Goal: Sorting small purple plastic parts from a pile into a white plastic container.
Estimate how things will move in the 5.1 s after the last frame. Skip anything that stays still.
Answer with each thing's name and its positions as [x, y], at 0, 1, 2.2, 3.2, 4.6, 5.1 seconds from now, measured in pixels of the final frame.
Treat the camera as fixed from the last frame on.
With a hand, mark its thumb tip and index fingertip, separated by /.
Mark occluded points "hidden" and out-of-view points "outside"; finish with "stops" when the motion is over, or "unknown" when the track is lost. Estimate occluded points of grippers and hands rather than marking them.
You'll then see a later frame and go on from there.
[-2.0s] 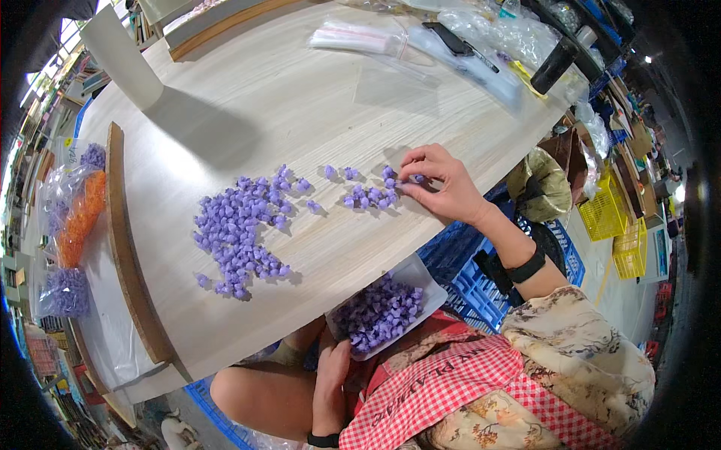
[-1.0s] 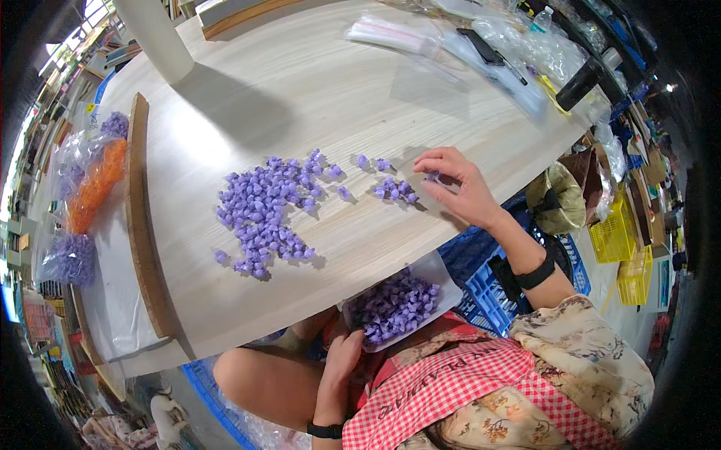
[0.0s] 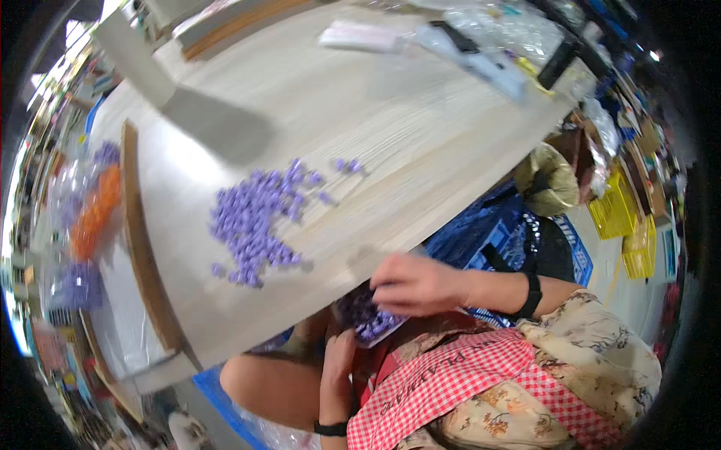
white plastic container: [370, 316] [355, 265] [344, 260] [358, 279] [376, 310] [377, 309]
bunch of small purple plastic parts: hidden hidden hidden [256, 199] [374, 187] [377, 185]
left hand: [353, 337]/[357, 338] [301, 311]/[311, 316] [296, 295]/[301, 292] [343, 281]/[345, 275] [340, 348]/[344, 349] [340, 349]/[342, 353]
right hand: [384, 308]/[378, 297] [369, 177]/[368, 146] [368, 180]/[362, 153] [257, 205]/[244, 173] [419, 177]/[397, 168] [410, 191]/[408, 172]

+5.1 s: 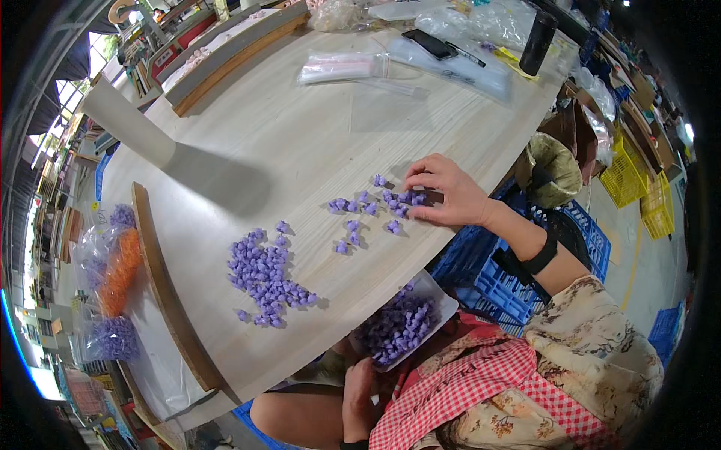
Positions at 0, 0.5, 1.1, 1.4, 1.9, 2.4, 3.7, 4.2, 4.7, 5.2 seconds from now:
white plastic container: [403, 321] [405, 320] [406, 319] [406, 320] [408, 318] [412, 315] [404, 312] [405, 311] [405, 311] [412, 295]
bunch of small purple plastic parts: [385, 206] [379, 204] [373, 206] [374, 203] [364, 208] [388, 192] [378, 198] [398, 185] [394, 195] [369, 212]
left hand: [370, 363]/[373, 366] [373, 362]/[377, 362] [372, 356]/[378, 363] [371, 355]/[377, 360] [374, 353]/[379, 358] [375, 350]/[382, 354] [373, 348]/[380, 352] [376, 348]/[382, 346] [377, 351]/[377, 349] [374, 326]/[381, 334]
right hand: [418, 207]/[414, 189] [417, 185]/[405, 167] [398, 207]/[387, 191] [408, 182]/[399, 171] [378, 203]/[366, 187] [359, 209]/[350, 203] [350, 216]/[317, 207] [336, 246]/[328, 236] [400, 201]/[380, 167] [368, 227]/[354, 211]

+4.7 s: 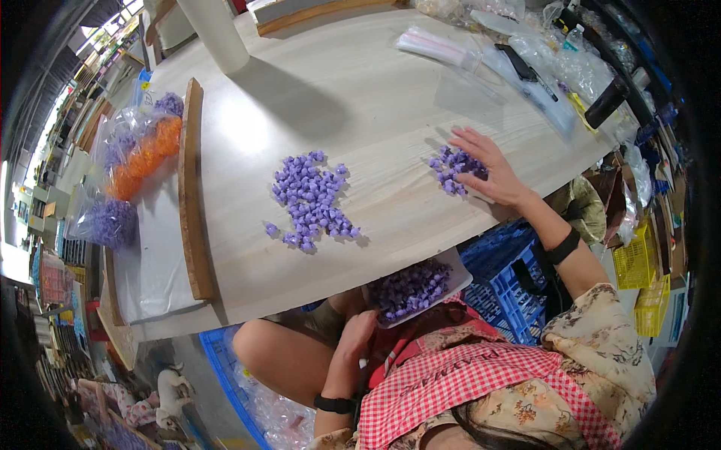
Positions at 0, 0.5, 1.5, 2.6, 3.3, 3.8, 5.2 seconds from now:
white plastic container: [417, 288] [430, 274] [425, 285] [420, 294] [423, 285] [418, 291] [415, 298]
bunch of small purple plastic parts: [457, 169] [432, 174] [417, 282] hidden hidden hidden hidden
bunch of small purple plastic parts: hidden hidden hidden hidden [324, 182] [403, 171] [406, 173]
left hand: [377, 318]/[377, 317] [386, 291]/[386, 304] [412, 304]/[410, 296] [380, 308]/[381, 326] [382, 312]/[387, 311] [377, 316]/[379, 320] [371, 329]/[374, 331]
right hand: [459, 177]/[452, 141] [424, 189]/[417, 169] [440, 288]/[435, 282] [435, 266]/[418, 260] [323, 191]/[305, 182] [434, 160]/[417, 138] [465, 152]/[460, 143]

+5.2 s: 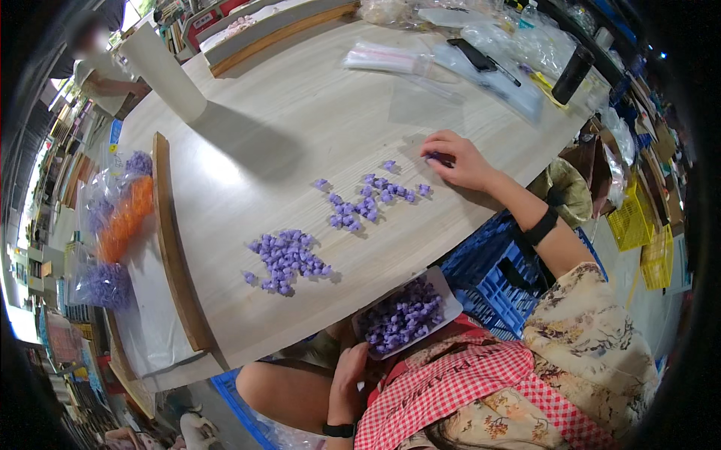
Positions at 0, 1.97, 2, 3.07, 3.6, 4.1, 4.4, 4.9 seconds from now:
bunch of small purple plastic parts: [374, 196] [373, 192] [373, 192] [367, 203] [388, 189] [379, 191] stops
left hand: [368, 349]/[372, 350] [374, 340]/[379, 346] [374, 340]/[378, 347] [372, 332]/[382, 342] stops
right hand: [431, 163]/[424, 155] [384, 184]/[377, 172] [380, 185]/[373, 173] [397, 179]/[387, 162] [384, 206]/[370, 191] [365, 204]/[344, 187] [360, 207]/[339, 188] [386, 196]/[361, 185]

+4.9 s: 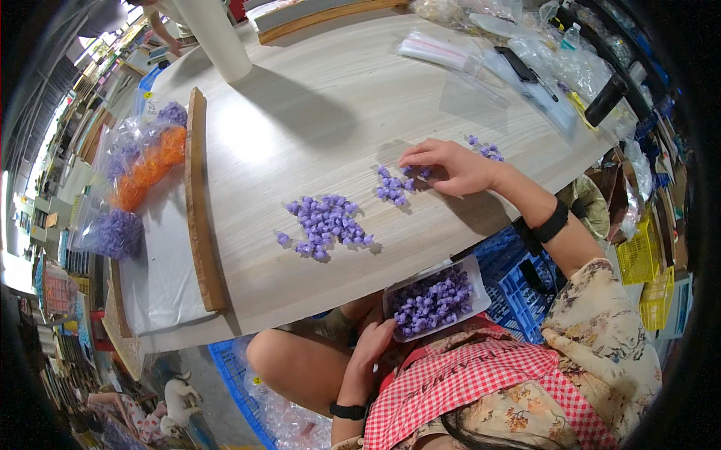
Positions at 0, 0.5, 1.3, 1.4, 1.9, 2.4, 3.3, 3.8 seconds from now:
white plastic container: [435, 298] [435, 299] [436, 298] [436, 298] [432, 295] [419, 295] [442, 274] [455, 274]
bunch of small purple plastic parts: [421, 173] [424, 174] [446, 166] [462, 161] [462, 161] [463, 167] [454, 166] [451, 171]
left hand: [394, 318]/[391, 333] [392, 319]/[393, 334] [392, 318]/[394, 332] [394, 317]/[395, 332] [392, 324]/[395, 327] [382, 333]/[382, 330] [400, 305]/[404, 304] [419, 302]/[420, 300]
right hand: [429, 180]/[406, 165] [414, 185]/[395, 176] [386, 203]/[368, 177] [379, 209]/[362, 184] [371, 204]/[372, 194] [441, 191]/[432, 168] [458, 171]/[450, 134] [443, 168]/[439, 156]

